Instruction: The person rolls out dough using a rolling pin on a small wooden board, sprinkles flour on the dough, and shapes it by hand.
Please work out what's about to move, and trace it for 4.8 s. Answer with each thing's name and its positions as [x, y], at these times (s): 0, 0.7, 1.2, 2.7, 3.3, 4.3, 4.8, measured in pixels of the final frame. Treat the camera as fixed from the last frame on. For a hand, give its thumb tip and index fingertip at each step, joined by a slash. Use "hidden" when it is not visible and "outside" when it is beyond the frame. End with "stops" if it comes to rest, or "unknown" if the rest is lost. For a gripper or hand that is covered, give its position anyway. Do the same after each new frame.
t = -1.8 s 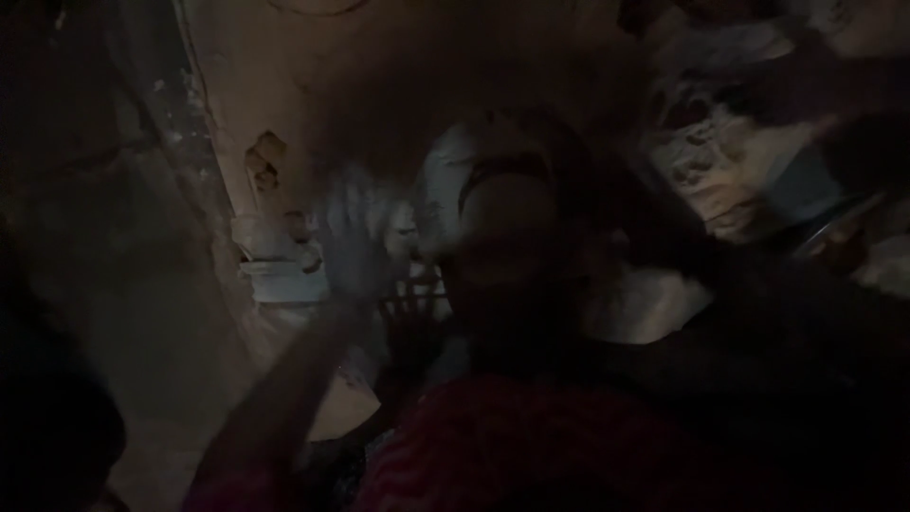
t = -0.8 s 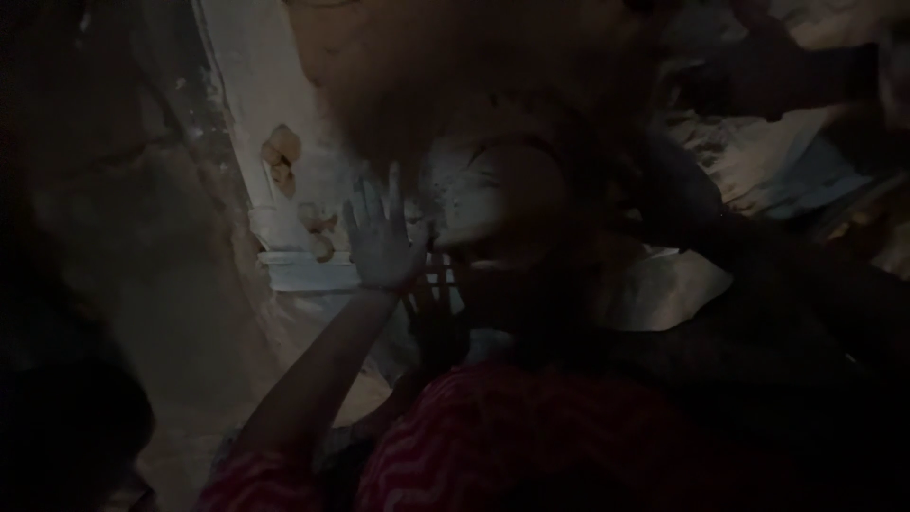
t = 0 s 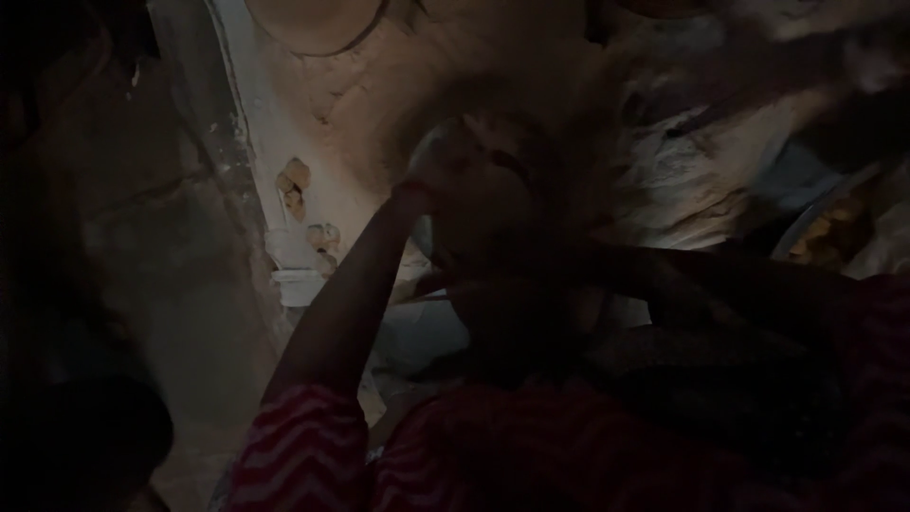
wooden rolling pin: [533, 280] [502, 307] [527, 294] [532, 271] hidden hidden hidden
flat round of dough: [486, 206] [481, 223] [480, 170] [464, 175] [504, 198] stops
left hand: [473, 162]/[479, 151] [452, 254]/[463, 231] [491, 210]/[494, 173] [476, 204]/[478, 163] [428, 231]/[411, 195] [174, 262]/[161, 219] [301, 301]/[299, 276]
right hand: [580, 224]/[583, 240] [603, 245]/[619, 253] [629, 251]/[634, 269] [625, 206]/[641, 181] [573, 188]/[581, 159] unknown

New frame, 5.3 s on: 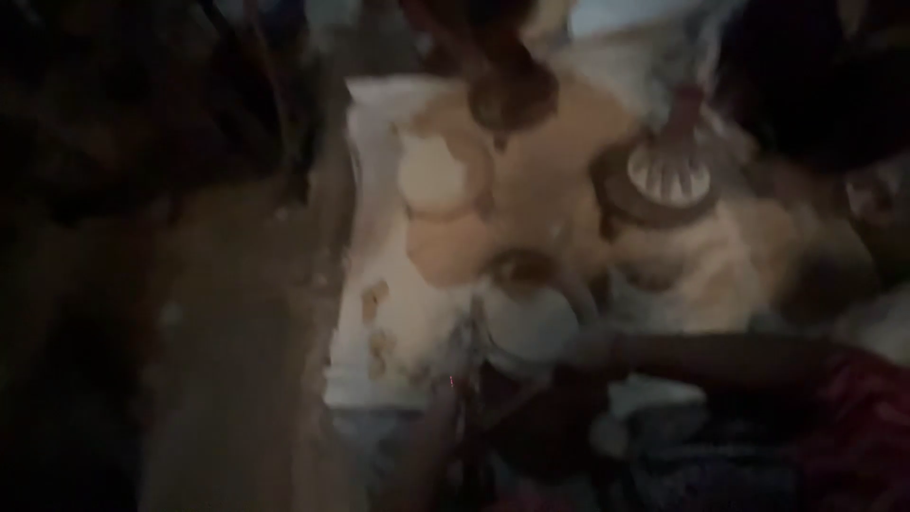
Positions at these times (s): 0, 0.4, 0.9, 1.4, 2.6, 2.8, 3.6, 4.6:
wooden rolling pin: [515, 398] [542, 408] [566, 448] [557, 456] [540, 344] [536, 333] [545, 393] [542, 408]
flat round of dough: [529, 321] [529, 321] [529, 321] [534, 345] [539, 325] stops
left hand: [467, 323]/[464, 307] [485, 341]/[481, 322] [480, 329]/[476, 326] [549, 381]/[559, 344] [465, 312]/[454, 274] [462, 297]/[451, 258] [493, 377]/[477, 326] [468, 391]/[452, 346]
right hand: [587, 401]/[558, 391] [609, 407]/[584, 387] [633, 441]/[624, 428] [616, 455]/[605, 437] [628, 315]/[627, 280] [616, 324]/[618, 279] [637, 405]/[638, 384] [635, 412]/[613, 378]

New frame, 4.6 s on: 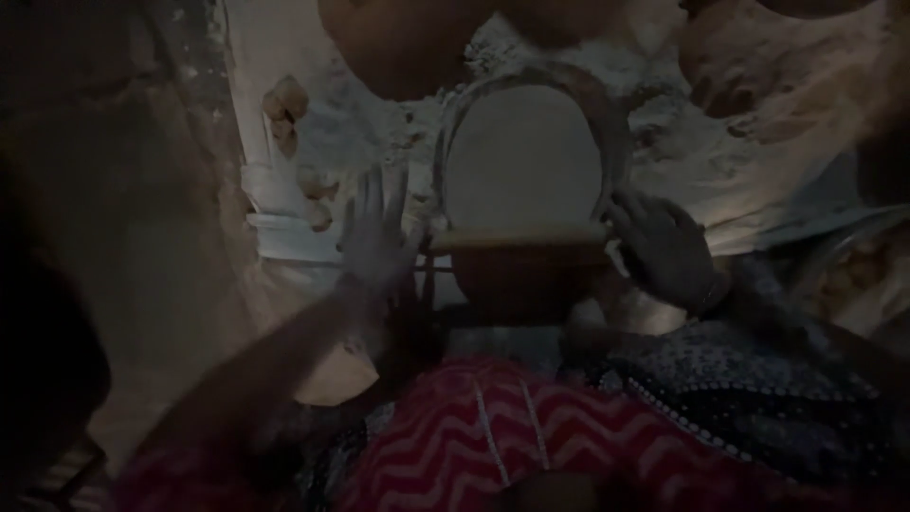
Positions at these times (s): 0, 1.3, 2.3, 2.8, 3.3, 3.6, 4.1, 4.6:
wooden rolling pin: [518, 238] [536, 220] [515, 303] [540, 233] [541, 244] [538, 211] [543, 273] [532, 142]
flat round of dough: [522, 164] [522, 164] [504, 148] [540, 167] [540, 167] [540, 167] [522, 145] [525, 159]
left hand: [427, 219]/[401, 162] [423, 181]/[395, 124] [524, 223]/[561, 181] [480, 220]/[473, 172] [441, 203]/[430, 151] [439, 188]/[423, 122] [566, 210]/[594, 151] [419, 72]/outside
right hand: [628, 238]/[610, 200] [673, 162]/[680, 116] [617, 286]/[605, 271] [640, 248]/[637, 224] [649, 225]/[651, 186] [646, 195]/[653, 136] [626, 274]/[614, 258] [656, 108]/[668, 76]

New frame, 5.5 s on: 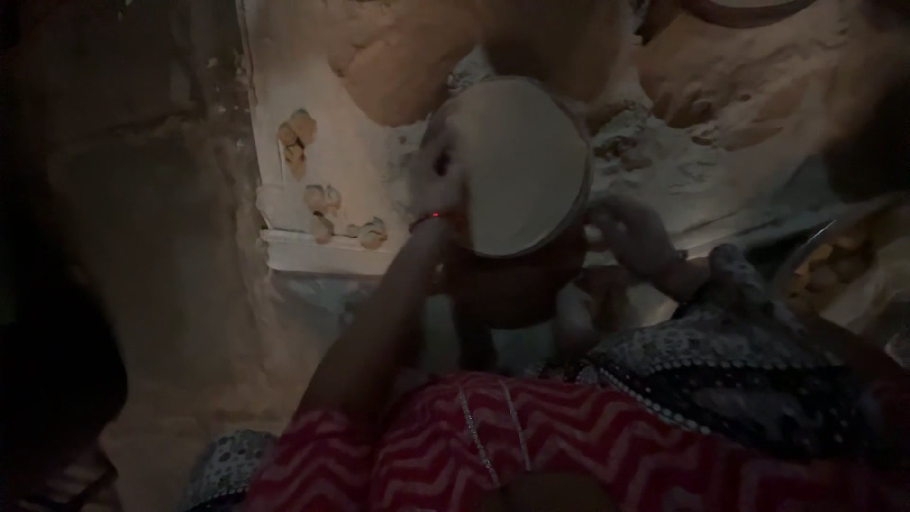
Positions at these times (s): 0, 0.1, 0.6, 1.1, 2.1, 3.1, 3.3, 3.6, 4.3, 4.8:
flat round of dough: [512, 165] [524, 160] [492, 130] [516, 157] [470, 77] [404, 37] [370, 23] [395, 29] outside outside
left hand: [467, 154]/[461, 124] [519, 168]/[525, 146] [486, 125]/[493, 96] [405, 143]/[431, 125] [343, 66]/[435, 32] [427, 35]/outside [420, 9]/outside outside outside outside
right hand: [595, 217]/[586, 216] [586, 196]/[577, 193] [529, 164]/[513, 116] [548, 156]/[530, 106] [670, 105]/[648, 105] [659, 166]/[640, 162] [665, 165]/[646, 162] [660, 167]/[647, 165] [670, 182]/[656, 182] [682, 198]/[666, 193]

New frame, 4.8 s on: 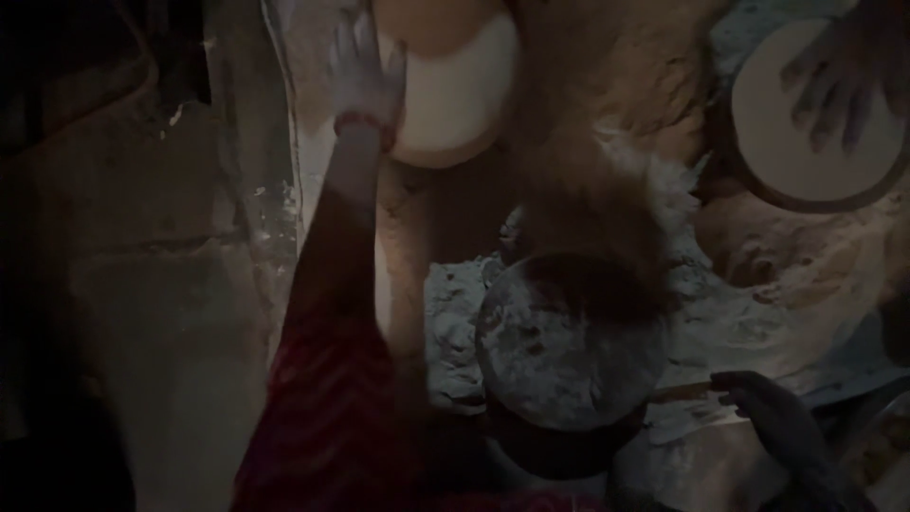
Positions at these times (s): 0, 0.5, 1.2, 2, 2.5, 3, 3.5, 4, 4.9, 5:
small dough ball: [366, 334] [366, 334] [355, 354] [520, 397] [555, 405] hidden hidden hidden [586, 433] [606, 429]
left hand: [407, 50]/[364, 7] [421, 343]/[403, 308] [359, 362]/[350, 352] [516, 440]/[521, 421] [553, 420]/[567, 400] [543, 459]/[612, 415] outside/[587, 432] outside/[531, 491] [543, 442]/[631, 438] [541, 423]/[646, 449]
right hand: [734, 389]/[715, 377] [633, 465]/[602, 420] [636, 477]/[606, 433] [610, 462]/[590, 427] [571, 462]/[571, 405] outside/[504, 479] outside/[513, 497] outside/[519, 507] outside/[565, 456] outside/[594, 442]

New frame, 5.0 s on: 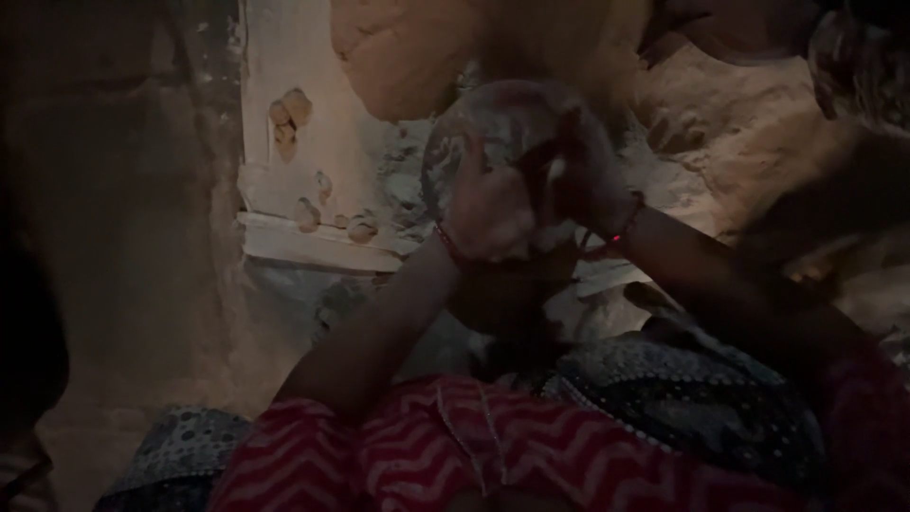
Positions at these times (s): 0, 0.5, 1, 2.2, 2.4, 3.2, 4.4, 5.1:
wooden rolling pin: [501, 273] [501, 273] [501, 273] [511, 268] [511, 267] [527, 217] [520, 126] [526, 211]
small dough ball: [540, 178] [488, 170] stops
left hand: [472, 126]/[568, 137] [468, 61]/[492, 40] [512, 53]/[511, 4] [448, 171]/[442, 152] [422, 155]/[415, 135] [481, 198]/[485, 143] [441, 88]/[429, 15] [454, 172]/[446, 109]
right hand: [525, 153]/[515, 99] [684, 144]/[669, 125] [660, 192]/[657, 183] [590, 256]/[590, 242] [589, 257]/[591, 243] [616, 228]/[616, 205] [621, 126]/[623, 71] [624, 219]/[626, 159]

